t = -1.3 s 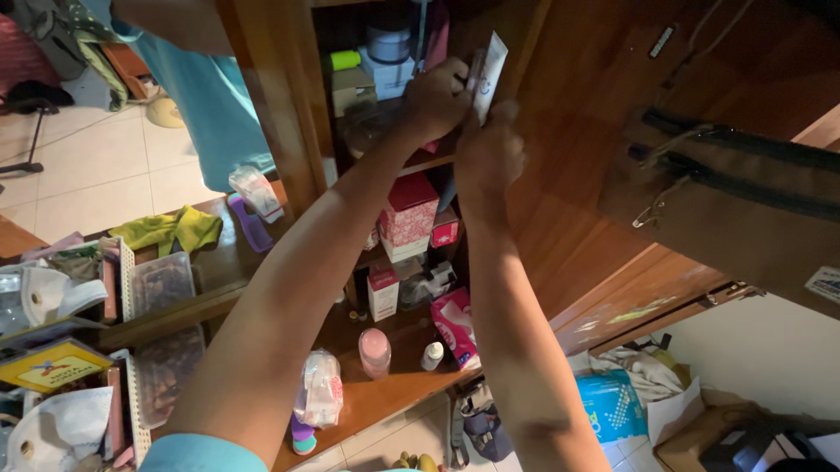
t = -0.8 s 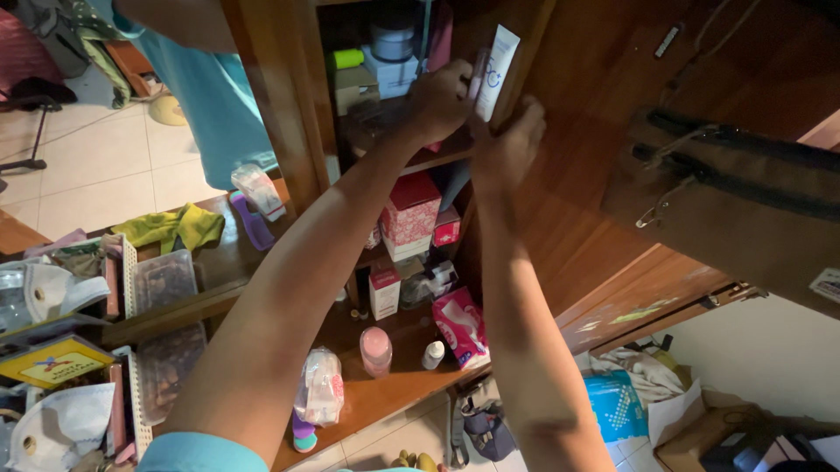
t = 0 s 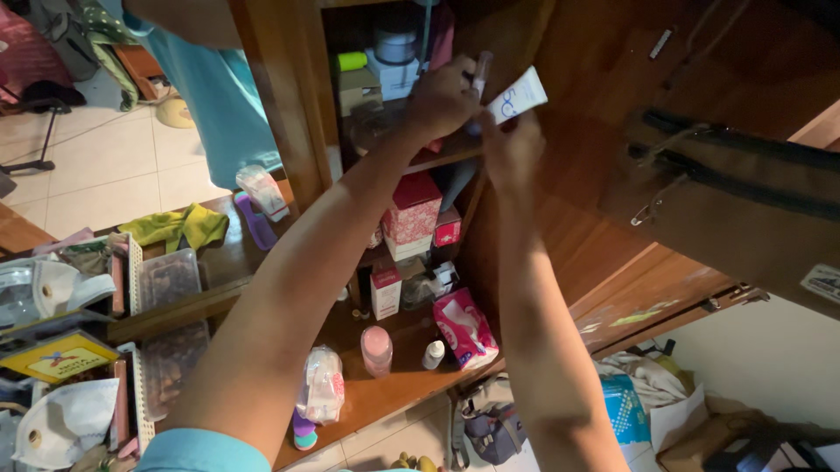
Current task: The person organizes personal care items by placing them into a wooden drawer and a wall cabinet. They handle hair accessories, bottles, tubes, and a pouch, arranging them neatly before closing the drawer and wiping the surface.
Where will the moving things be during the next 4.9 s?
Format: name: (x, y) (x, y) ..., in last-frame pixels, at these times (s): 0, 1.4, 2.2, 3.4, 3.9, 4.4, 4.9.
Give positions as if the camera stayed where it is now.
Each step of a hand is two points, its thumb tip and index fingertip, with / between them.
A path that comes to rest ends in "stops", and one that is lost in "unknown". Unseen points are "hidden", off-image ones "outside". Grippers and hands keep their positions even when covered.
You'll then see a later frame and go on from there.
white tube with blue cap: (511, 102) (492, 83) (494, 82) (452, 53) (453, 53) (454, 53) (445, 55)
left hand: (476, 95)/(474, 82) (478, 94)/(472, 72) (500, 73)/(490, 43) (453, 32)/(442, 15) (455, 34)/(447, 37) (453, 27)/(447, 32) (448, 22)/(426, 60)
right hand: (477, 109)/(496, 110) (484, 95)/(513, 105) (475, 130)/(497, 127) (493, 133)/(507, 126) (489, 135)/(505, 126) stops

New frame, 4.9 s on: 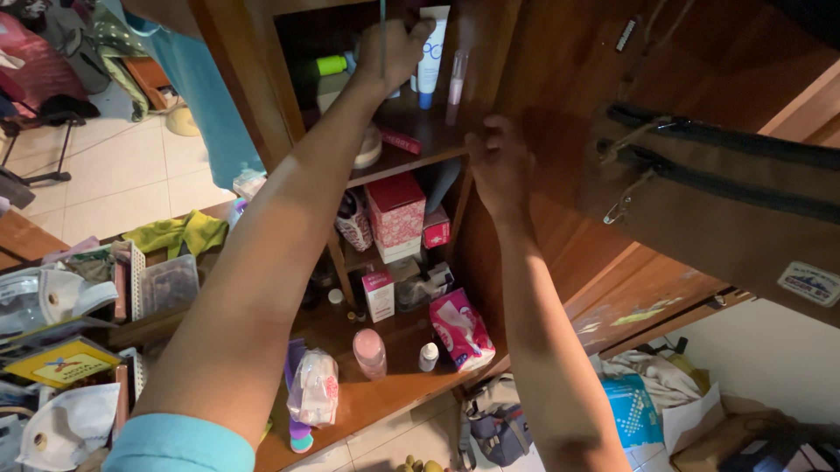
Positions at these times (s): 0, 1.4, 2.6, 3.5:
white tube with blue cap: (430, 55) (431, 49) (405, 42) (414, 46)
slim pink cosmetic tube with clear cap: (457, 80) hidden (423, 67) (436, 62)
left hand: (430, 21)/(412, 60) (432, 79)/(422, 71) (416, 64)/(405, 52) (410, 64)/(401, 60)
right hand: (471, 134)/(488, 120) (460, 73)/(453, 29) (443, 64)/(447, 31) (425, 83)/(437, 85)

